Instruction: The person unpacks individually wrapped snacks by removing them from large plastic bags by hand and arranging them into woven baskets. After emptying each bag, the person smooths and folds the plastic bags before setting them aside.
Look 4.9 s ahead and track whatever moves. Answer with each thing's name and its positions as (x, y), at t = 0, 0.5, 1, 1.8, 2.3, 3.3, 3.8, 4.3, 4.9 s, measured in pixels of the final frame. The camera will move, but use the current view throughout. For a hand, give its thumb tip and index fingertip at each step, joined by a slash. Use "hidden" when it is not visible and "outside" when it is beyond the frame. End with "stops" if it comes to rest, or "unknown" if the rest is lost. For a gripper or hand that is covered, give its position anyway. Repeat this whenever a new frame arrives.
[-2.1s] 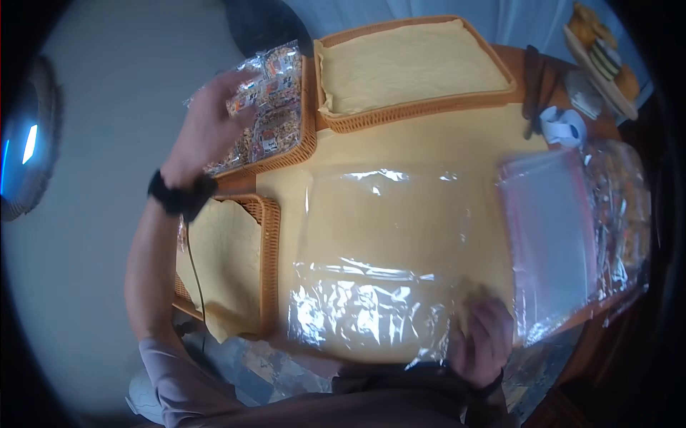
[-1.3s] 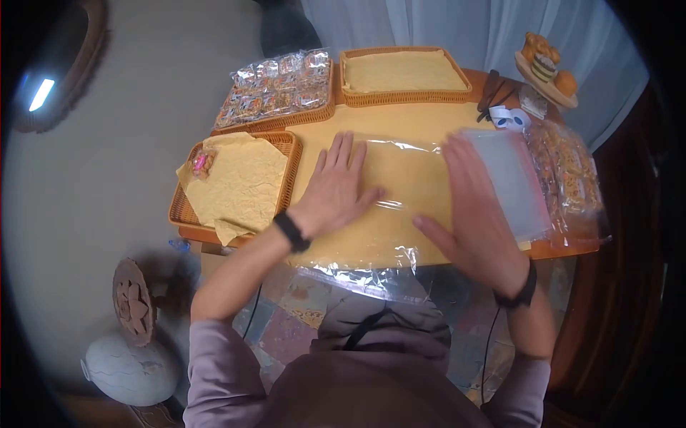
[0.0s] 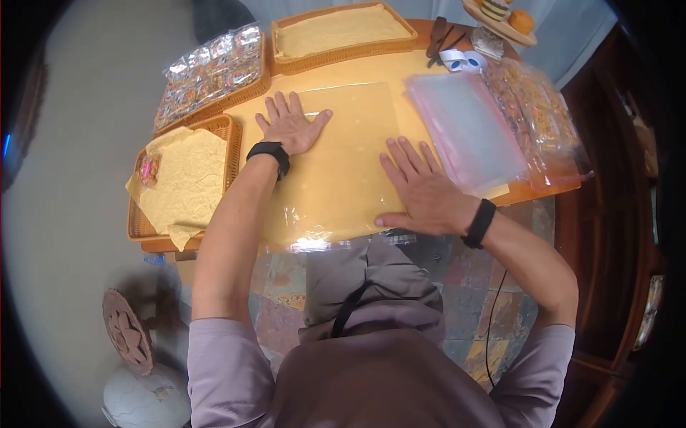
empty clear plastic bag: (341, 166) (352, 172) (361, 196) (364, 187) (376, 200) hidden hidden hidden hidden
left hand: (330, 114)/(288, 95) (378, 121)/(345, 88) (304, 155)/(305, 115) (278, 236)/(281, 237) (320, 263)/(305, 224) (221, 320)/(200, 252) (189, 402)/(127, 355) unknown
right hand: (377, 220)/(388, 153) (392, 250)/(401, 174) (414, 246)/(412, 227) (419, 182)/(443, 139) (415, 244)/(413, 228) (496, 154)/(507, 125) (563, 169)/(581, 152) unknown

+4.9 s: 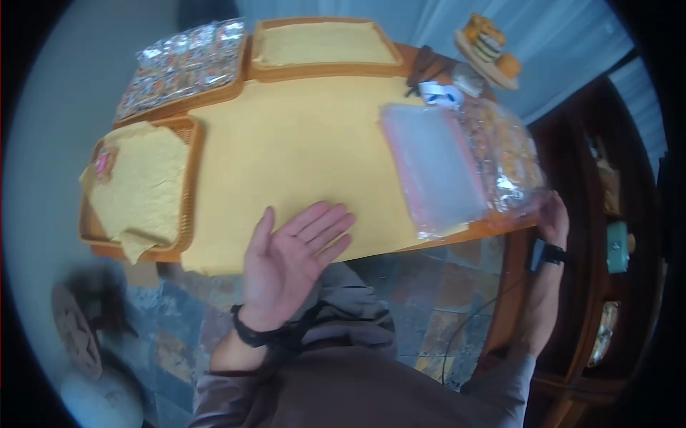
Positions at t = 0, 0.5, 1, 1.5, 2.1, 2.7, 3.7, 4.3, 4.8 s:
large clear bag of yellow snack packets: (509, 155) (522, 141) (523, 106) (334, 140) (303, 159) (294, 164) stops
small wrapped yellow snack packet: hidden hidden hidden (329, 171) (276, 183) stops
left hand: (267, 206)/(330, 204) (276, 223)/(324, 224) (298, 235)/(336, 237) (274, 180)/(293, 168) (240, 192)/(233, 175) (231, 189)/(230, 176) stops
right hand: (553, 192)/(548, 193) (580, 149)/(569, 144) (586, 78)/(577, 74) (435, 129)/(421, 116) (373, 285)/(355, 262) (429, 344)/(403, 314) (433, 299)/(410, 247) (423, 264)/(397, 202) (415, 228)/(385, 166)

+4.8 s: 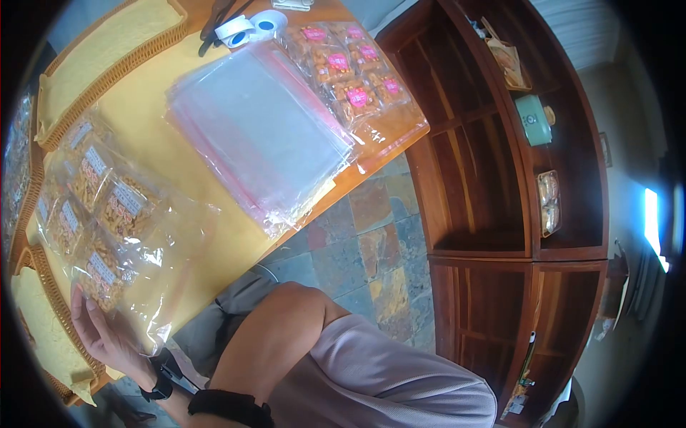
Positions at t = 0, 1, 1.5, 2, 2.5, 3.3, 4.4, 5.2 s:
left hand: (85, 303)/(76, 288) (89, 307)/(81, 294) (88, 326)/(74, 309) (133, 306)/(118, 293) (127, 273)/(83, 244) (133, 275)/(93, 279) (258, 332)/(248, 318) (218, 314)/(174, 284)
right hand: (181, 405)/(102, 327) (104, 293)/(82, 162) (162, 183)/(167, 111) (149, 217)/(148, 143) (138, 264)/(147, 197) (150, 263)/(161, 254) outside (294, 218)/(271, 208)

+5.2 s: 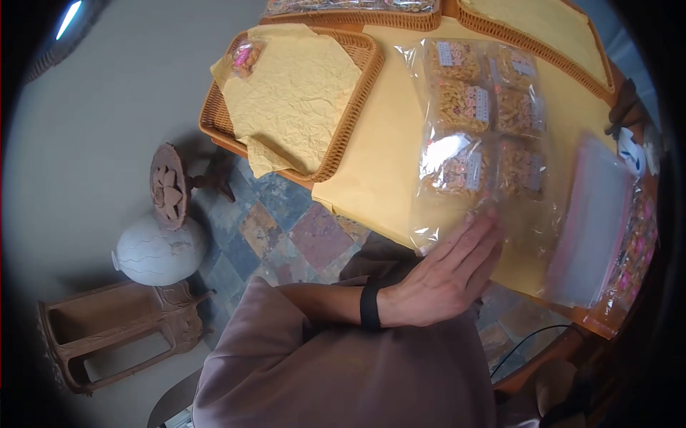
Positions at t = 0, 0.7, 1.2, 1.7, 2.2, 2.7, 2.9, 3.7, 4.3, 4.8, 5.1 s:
small wrapped yellow snack packet: (456, 169) (456, 169) (462, 171) (466, 188) (470, 208) (478, 230) (481, 239) (507, 288) hidden hidden hidden
left hand: (476, 288)/(495, 247) (466, 220)/(464, 154) (459, 214)/(478, 165) (453, 227)/(479, 184) (457, 241)/(486, 213) (461, 257)/(488, 241) (462, 264)/(493, 247) (483, 291)/(504, 252) outside unknown
right hand: (604, 338)/(607, 326) (609, 289)/(602, 284) (579, 253)/(570, 267) (535, 271)/(580, 253) (537, 280)/(580, 276) (543, 285)/(576, 270) (555, 404)/(580, 367) (562, 357)/(587, 339) unknown

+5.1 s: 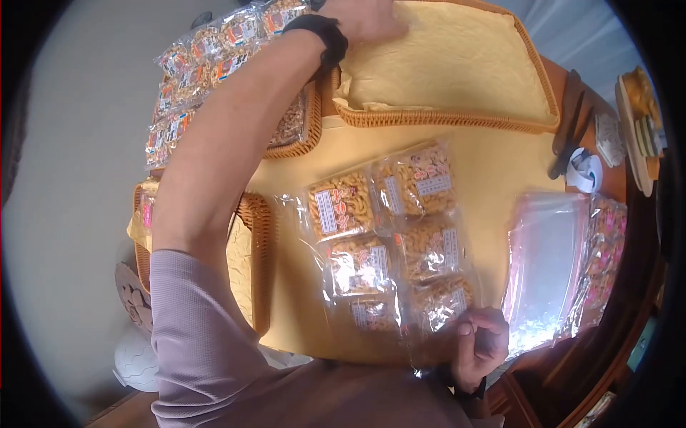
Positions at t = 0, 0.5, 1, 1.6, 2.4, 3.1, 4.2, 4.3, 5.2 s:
small wrapped yellow snack packet: hidden (381, 18) outside outside outside (543, 353) (436, 41) (418, 20) (385, 5)
left hand: (395, 13)/(378, 4) (400, 12)/(371, 14) outside outside outside/(381, 4) (522, 354)/(514, 303) (422, 4)/(407, 61) outside/(394, 39) (388, 22)/(367, 16)
right hand: (462, 324)/(473, 318) (461, 322)/(472, 318) (458, 323)/(470, 318) (459, 323)/(469, 318) (458, 321)/(469, 317) (437, 348)/(444, 324) (456, 321)/(466, 316) stops

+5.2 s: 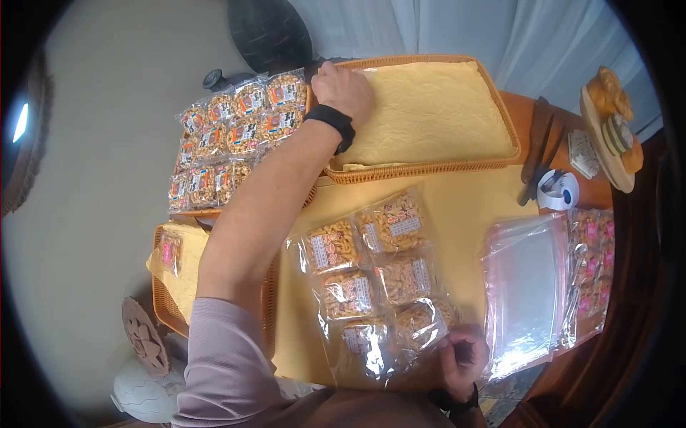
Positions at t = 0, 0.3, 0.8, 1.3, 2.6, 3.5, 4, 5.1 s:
small wrapped yellow snack packet: (362, 77) (358, 81) (346, 97) stops
left hand: (367, 91)/(351, 86) (376, 103)/(351, 79) (435, 224)/(397, 113) outside unknown
right hand: (443, 342)/(451, 336) (443, 341)/(450, 338) (440, 338)/(445, 335) (500, 421)/(528, 414) unknown

